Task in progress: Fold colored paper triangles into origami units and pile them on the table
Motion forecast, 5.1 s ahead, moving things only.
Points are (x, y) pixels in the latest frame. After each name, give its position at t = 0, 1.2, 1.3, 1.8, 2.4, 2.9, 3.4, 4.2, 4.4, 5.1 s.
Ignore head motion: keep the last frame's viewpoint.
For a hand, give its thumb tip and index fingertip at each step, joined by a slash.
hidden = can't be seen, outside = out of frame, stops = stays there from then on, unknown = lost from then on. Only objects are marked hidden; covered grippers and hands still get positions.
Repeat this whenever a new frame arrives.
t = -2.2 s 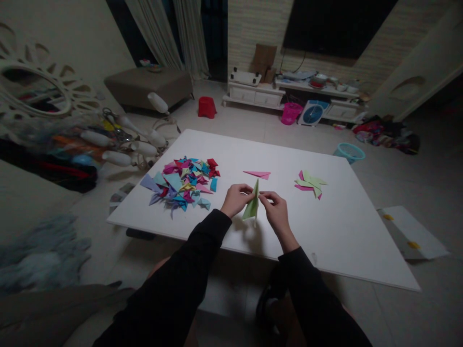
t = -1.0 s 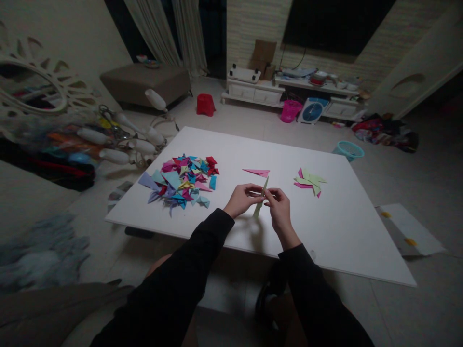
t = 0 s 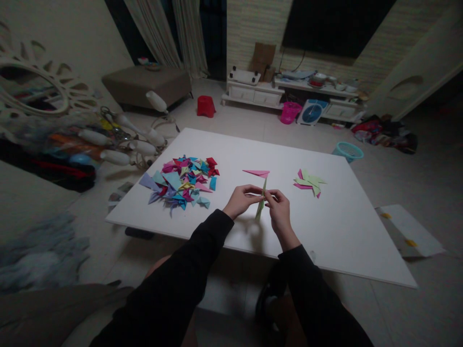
light green paper airplane: (262, 200) (253, 198) (256, 200) (255, 206) (243, 190) (243, 191) (239, 193) (241, 192) (239, 188) (252, 190)
left hand: (267, 198)/(264, 192) (260, 194)/(257, 195) (261, 194)/(259, 194) (259, 197)/(256, 193) (239, 182)/(241, 179) (240, 186)/(241, 182) (237, 187)/(238, 183) (238, 189)/(239, 183) (236, 187)/(238, 180) (257, 196)/(260, 195)
right hand: (265, 190)/(265, 194) (260, 194)/(260, 197) (260, 194)/(262, 196) (259, 197)/(263, 195) (258, 203)/(264, 198) (257, 204)/(257, 195) (257, 202)/(255, 204) (261, 199)/(258, 201) (267, 195)/(266, 197) (262, 202)/(258, 200)

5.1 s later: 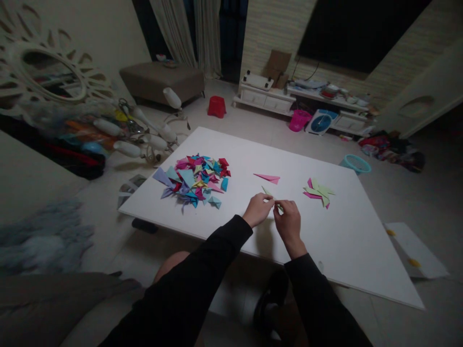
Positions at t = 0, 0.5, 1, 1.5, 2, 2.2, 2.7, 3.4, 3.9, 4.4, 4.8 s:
light green paper airplane: (271, 196) (263, 182) (259, 174) (265, 175) (271, 176) stops
light blue paper airplane: (187, 177) (187, 177) (187, 177) (186, 177) (224, 159) (265, 180) (283, 198) (293, 188) stops
left hand: (273, 201)/(275, 200) (270, 199)/(273, 197) (266, 194)/(269, 192) (245, 180)/(249, 174) (236, 175)/(239, 171) (244, 178)/(246, 171) (271, 208)/(274, 197) (287, 202)/(281, 199) (287, 202)/(279, 199) (287, 204)/(280, 200) (286, 204)/(275, 199)
right hand: (277, 208)/(273, 205) (273, 178)/(270, 180) (265, 176)/(264, 177) (189, 180)/(188, 166) (224, 162)/(227, 163) (264, 183)/(268, 183) (291, 198)/(295, 200) (288, 197)/(289, 195) (284, 196)/(286, 193) (283, 196)/(284, 194) (284, 197)/(287, 199)

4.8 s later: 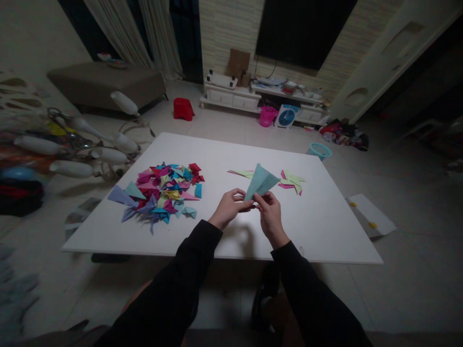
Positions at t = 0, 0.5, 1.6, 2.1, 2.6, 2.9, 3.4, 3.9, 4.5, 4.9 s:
light blue paper airplane: (261, 182) (266, 188) (262, 183) (260, 185) (266, 186) (264, 193) (262, 196) (244, 169) (248, 174) (246, 173)
left hand: (257, 202)/(247, 199) (251, 199)/(243, 190) (246, 197)/(248, 196) (249, 197)/(249, 198) (251, 200)/(248, 198) (248, 205)/(245, 200) (245, 206)/(251, 203) (235, 171)/(236, 168) (245, 179)/(248, 178) (207, 185)/(209, 187)
right hand: (255, 194)/(259, 196) (256, 194)/(257, 195) (257, 196)/(258, 195) (256, 198)/(257, 196) (259, 195)/(260, 197) (268, 190)/(270, 194) (266, 194)/(270, 197) (276, 193)/(273, 196) (260, 193)/(258, 196) (258, 198)/(257, 202)

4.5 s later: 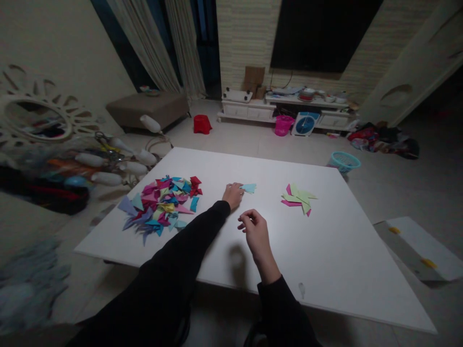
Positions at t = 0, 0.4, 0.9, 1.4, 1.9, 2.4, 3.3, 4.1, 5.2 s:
pink paper airplane: hidden hidden hidden (220, 220) (226, 228) (229, 236) (228, 230) (231, 233) (230, 236)
left hand: (242, 194)/(246, 193) (201, 200)/(203, 201) (189, 214)/(189, 213) (222, 213)/(219, 207) (228, 215)/(229, 212) (229, 221)/(232, 216) (230, 213)/(229, 212) (230, 215)/(231, 214) (232, 217)/(233, 215)
right hand: (242, 215)/(241, 219) (237, 221)/(237, 226) (237, 224)/(236, 229) (236, 217)/(236, 225) (225, 221)/(229, 222) (231, 222)/(233, 225) (236, 217)/(239, 218) stops

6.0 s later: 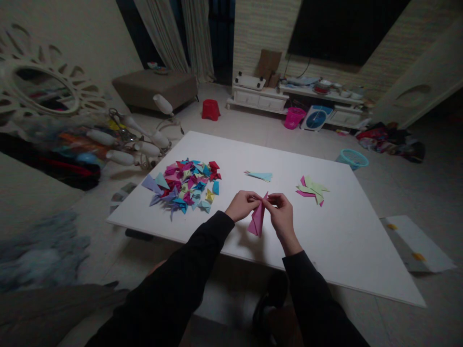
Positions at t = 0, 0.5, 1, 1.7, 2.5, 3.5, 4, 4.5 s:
pink paper airplane: (258, 217) (262, 218) (262, 212) (259, 206) (259, 202) (250, 174) (261, 175) (261, 175)
small blue origami boat: (216, 188) (216, 188) (216, 188) (216, 188) (216, 188) (216, 188) (216, 189) (236, 188)
left hand: (262, 204)/(264, 203) (264, 216)/(263, 211) (263, 198)/(260, 198) (253, 196)/(253, 190) (256, 202)/(257, 201) (245, 201)/(248, 203) (246, 197)/(252, 198) (235, 185)/(240, 184)
right hand: (263, 199)/(269, 198) (271, 198)/(276, 198) (263, 200)/(264, 200) (256, 206)/(258, 205) (261, 203)/(261, 203) (253, 176)/(254, 177) (213, 186)/(218, 190) (234, 193)/(236, 191)

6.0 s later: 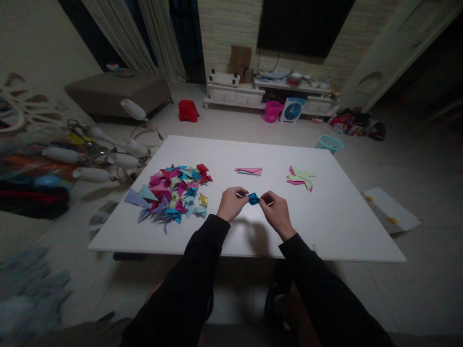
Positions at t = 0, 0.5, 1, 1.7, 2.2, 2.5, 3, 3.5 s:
small blue origami boat: (253, 199) (250, 199) (248, 206) (237, 218) (238, 218) (243, 222) stops
small yellow origami boat: (203, 200) (203, 200) (203, 200) (202, 198) (223, 200) (236, 201) (249, 211) (253, 206)
left hand: (248, 198)/(250, 195) (243, 196)/(246, 195) (243, 200)/(245, 200) (222, 211)/(214, 208) unknown
right hand: (261, 200)/(261, 203) (256, 200)/(255, 193) (251, 206)/(251, 208) (242, 216)/(241, 219) (244, 216)/(242, 218) (247, 215)/(245, 214) (255, 206)/(250, 202) (250, 205)/(251, 207)

